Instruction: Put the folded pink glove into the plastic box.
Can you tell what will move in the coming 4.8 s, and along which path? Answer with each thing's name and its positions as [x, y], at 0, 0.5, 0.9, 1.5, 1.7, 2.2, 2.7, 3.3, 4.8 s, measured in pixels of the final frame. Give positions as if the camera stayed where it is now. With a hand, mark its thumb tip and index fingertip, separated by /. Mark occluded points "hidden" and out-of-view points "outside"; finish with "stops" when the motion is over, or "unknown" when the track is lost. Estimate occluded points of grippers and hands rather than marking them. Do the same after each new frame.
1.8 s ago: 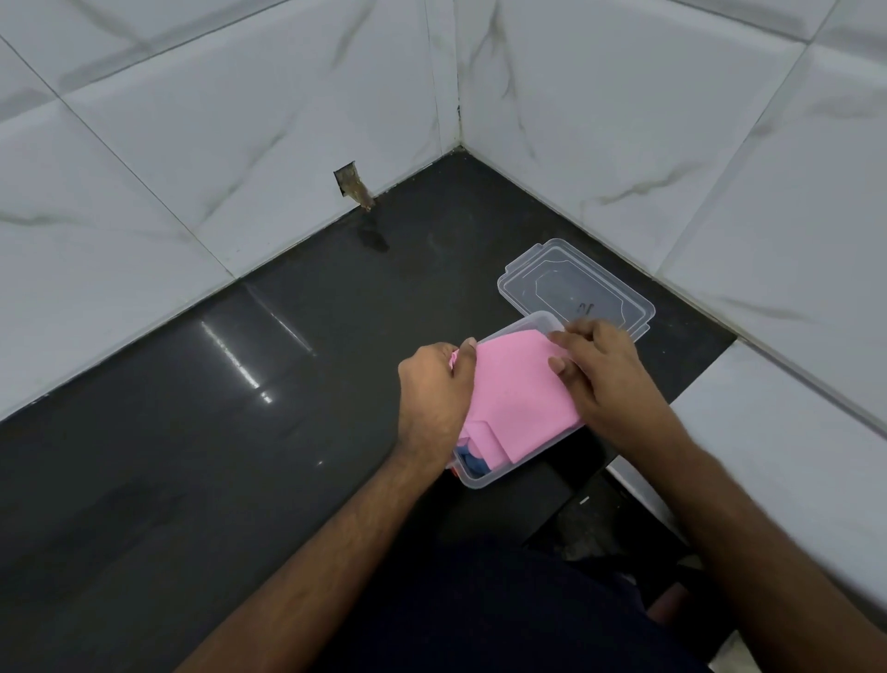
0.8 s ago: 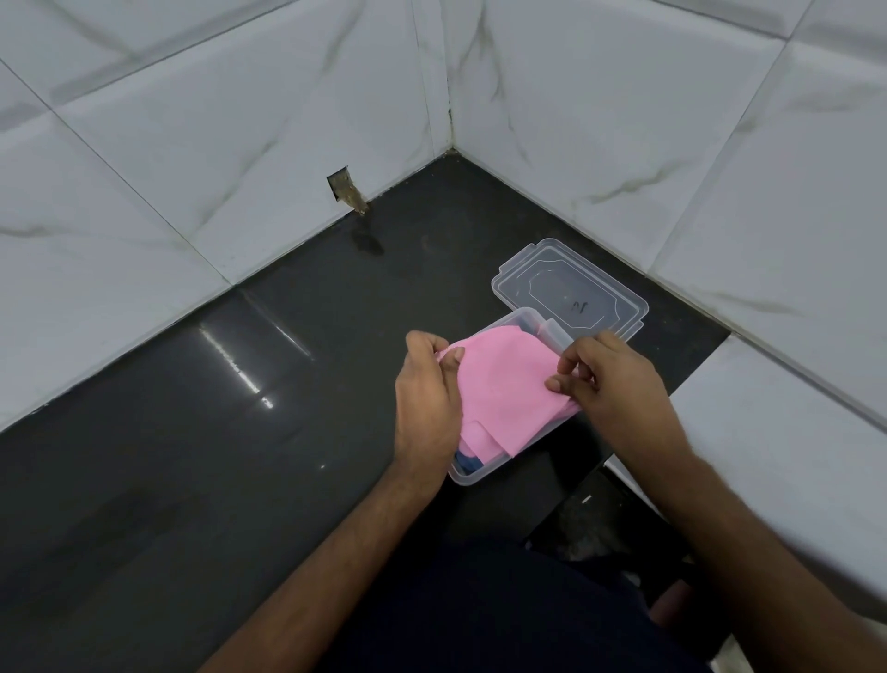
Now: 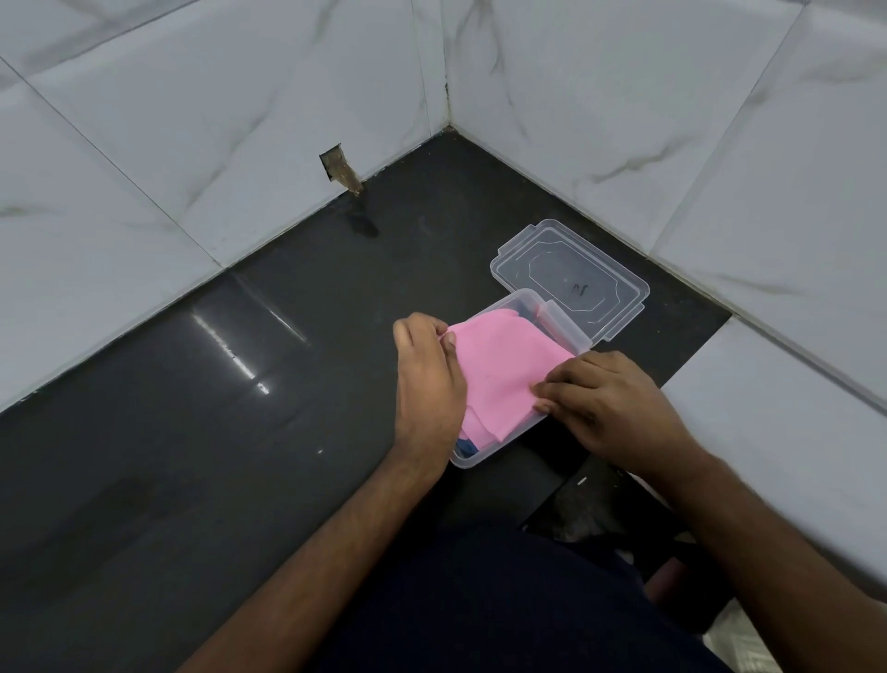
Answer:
folded pink glove: [502, 372] [503, 374] [498, 373] [496, 379] [487, 384] [480, 389] [475, 393] [475, 391] [484, 393]
clear plastic box: [499, 376] [499, 376] [499, 376] [489, 385] [484, 389] [478, 390] [474, 391] [476, 391] [483, 391]
left hand: [440, 332]/[443, 336] [441, 336]/[439, 344] [480, 417]/[468, 353] [482, 406]/[448, 364] [467, 402]/[439, 363] [432, 411]/[437, 411] [431, 410]/[427, 367] [431, 420]/[423, 363] [452, 413]/[435, 343]
right hand: [541, 400]/[538, 386] [506, 456]/[490, 434] [496, 456]/[489, 435] [495, 460]/[497, 441] [482, 462]/[475, 438] [506, 338]/[521, 329] [482, 323]/[509, 330] [490, 335]/[510, 311] [511, 342]/[509, 330]

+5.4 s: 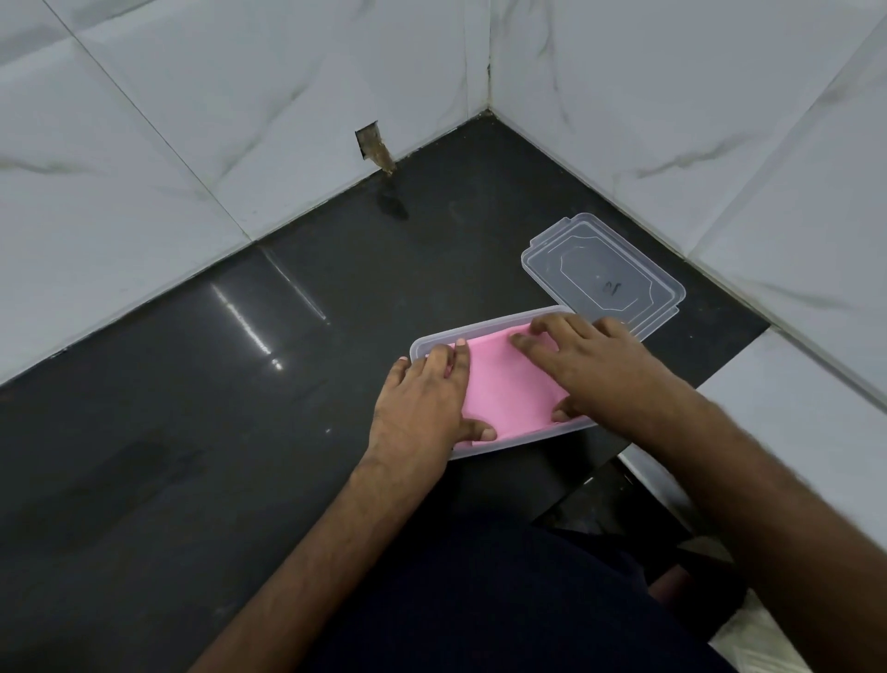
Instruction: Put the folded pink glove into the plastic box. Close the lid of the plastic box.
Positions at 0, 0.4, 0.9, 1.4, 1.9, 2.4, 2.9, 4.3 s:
folded pink glove: [504, 386] [498, 383] [497, 381] [491, 376] [473, 316] [470, 306] [482, 317] [468, 323]
clear plastic box: [504, 383] [497, 378] [496, 378] [491, 372] [469, 320] [473, 314] [478, 318] [467, 326]
clear plastic lid: [603, 278] [603, 278] [603, 278] [603, 278] [603, 278] [605, 272] [514, 194] [464, 318]
left hand: [495, 417]/[461, 327] [451, 412]/[455, 330] [475, 385]/[463, 337] [515, 423]/[515, 412] [471, 364]/[472, 333] [547, 304]/[515, 285] [463, 292]/[435, 268] [437, 340]/[424, 352]
right hand: [550, 413]/[513, 327] [533, 417]/[509, 324] [521, 406]/[514, 330] [539, 329]/[538, 303] [540, 305]/[538, 319] [566, 318]/[580, 311] [536, 245]/[556, 243] [512, 298]/[514, 269]

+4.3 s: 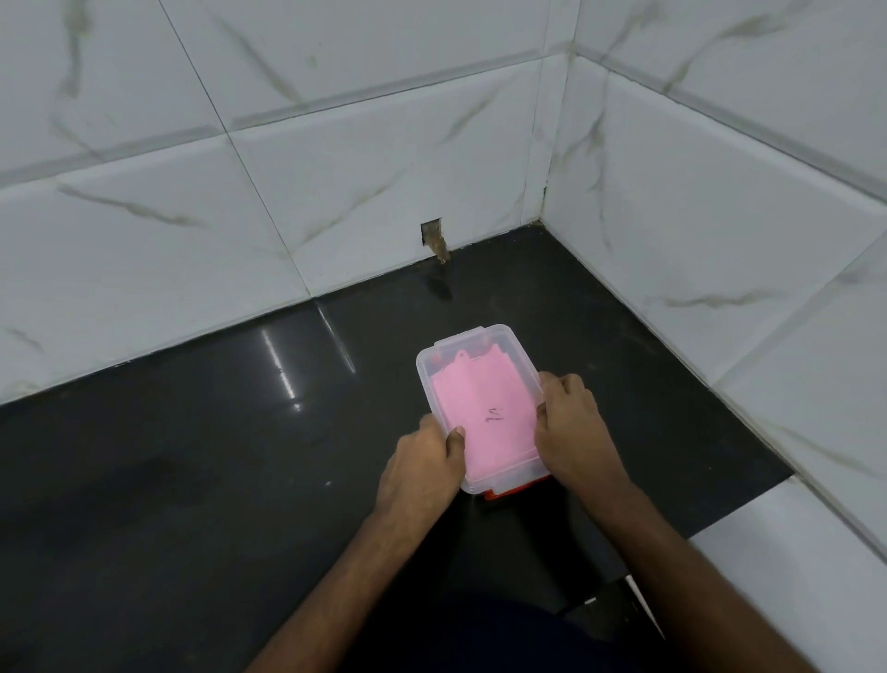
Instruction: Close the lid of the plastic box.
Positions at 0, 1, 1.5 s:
folded pink glove: [489, 411] [555, 395] [611, 390]
clear plastic box: [488, 413] [554, 397] [609, 392]
clear plastic lid: [486, 407] [555, 391] [611, 386]
left hand: [458, 422]/[444, 431] [548, 424]/[530, 404] [582, 418]/[581, 396]
right hand: [535, 396]/[540, 369] [618, 385]/[616, 358] [677, 382]/[674, 354]

